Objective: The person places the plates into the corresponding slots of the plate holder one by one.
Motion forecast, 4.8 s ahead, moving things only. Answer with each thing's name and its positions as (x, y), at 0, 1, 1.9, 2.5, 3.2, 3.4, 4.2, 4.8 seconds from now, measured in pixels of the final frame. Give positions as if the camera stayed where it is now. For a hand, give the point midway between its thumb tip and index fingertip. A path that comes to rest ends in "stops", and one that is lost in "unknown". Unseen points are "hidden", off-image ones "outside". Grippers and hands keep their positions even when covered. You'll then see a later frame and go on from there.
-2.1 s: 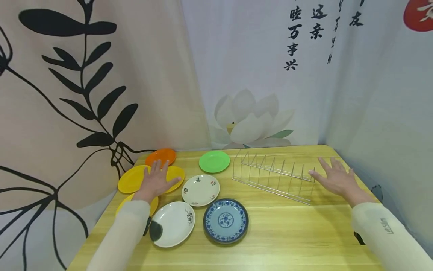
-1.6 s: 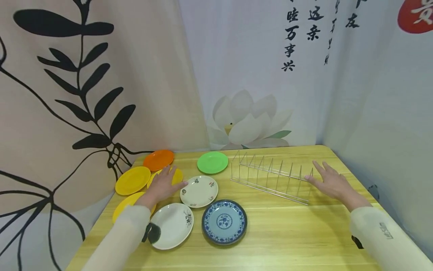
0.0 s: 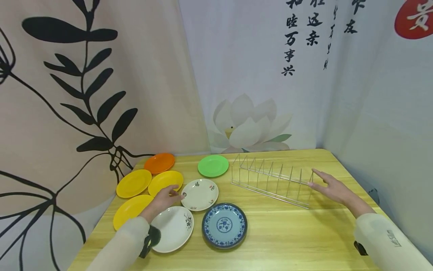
cream plate with small floral motifs: (200, 194) (200, 195) (191, 188) (202, 163) (242, 149) (255, 148) (289, 157) (300, 167)
left hand: (177, 191) (179, 193) (172, 186) (181, 162) (224, 142) (238, 140) (275, 147) (288, 155)

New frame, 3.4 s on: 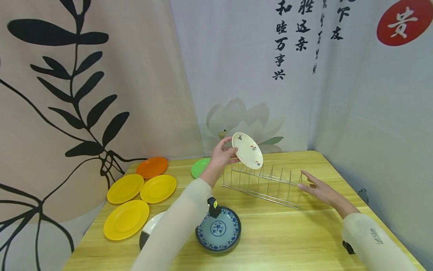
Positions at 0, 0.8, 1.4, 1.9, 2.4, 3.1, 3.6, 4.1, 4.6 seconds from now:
cream plate with small floral motifs: (248, 151) (281, 159) (291, 168) (295, 174) (292, 183) stops
left hand: (231, 143) (267, 149) (280, 157) (286, 162) (273, 165) (244, 166) (206, 173) (175, 176) (160, 182)

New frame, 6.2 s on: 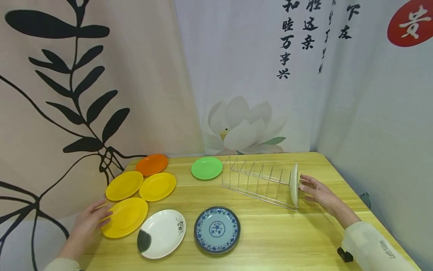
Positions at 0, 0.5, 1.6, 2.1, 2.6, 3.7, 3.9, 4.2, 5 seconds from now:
yellow plastic plate: (125, 218) (125, 218) (125, 217) (120, 218) (115, 212) (167, 170) (176, 165) (189, 161) (225, 159)
left hand: (103, 202) (89, 219) (99, 222) (95, 220) (94, 214) (146, 164) (156, 158) (171, 153) (209, 151)

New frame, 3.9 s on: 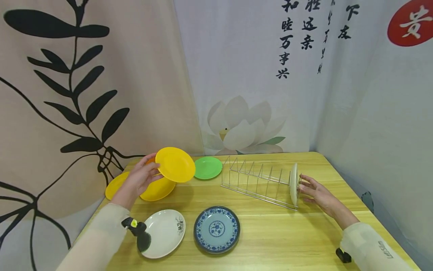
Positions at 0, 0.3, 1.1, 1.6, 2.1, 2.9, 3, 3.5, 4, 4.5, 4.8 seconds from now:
yellow plastic plate: (175, 165) (189, 161) (225, 158) (248, 157) (265, 157) (277, 164) (278, 166) (283, 172) (284, 181) stops
left hand: (156, 158) (170, 153) (209, 151) (233, 149) (251, 148) (268, 154) (270, 155) (275, 162) (271, 163) (258, 159) (246, 156)

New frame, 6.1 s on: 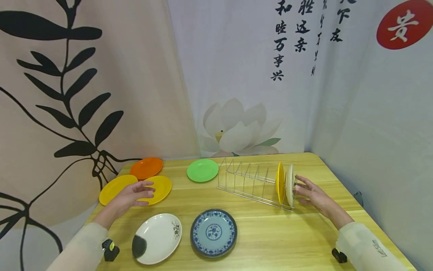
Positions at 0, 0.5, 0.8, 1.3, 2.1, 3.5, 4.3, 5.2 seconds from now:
white plate with dark patch: (157, 239) (157, 239) (157, 239) (157, 238) (152, 233) (184, 173) (202, 161) (231, 158)
left hand: (150, 188) (139, 210) (141, 216) (144, 222) (138, 217) (162, 167) (182, 154) (213, 149)

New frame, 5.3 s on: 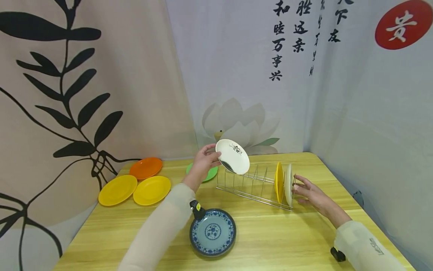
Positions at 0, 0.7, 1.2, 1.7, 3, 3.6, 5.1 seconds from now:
white plate with dark patch: (233, 157) (250, 158) (256, 160) (259, 162) (267, 170) (269, 181) (269, 181)
left hand: (215, 149) (232, 150) (239, 151) (243, 152) (256, 157) (260, 165) (207, 172)

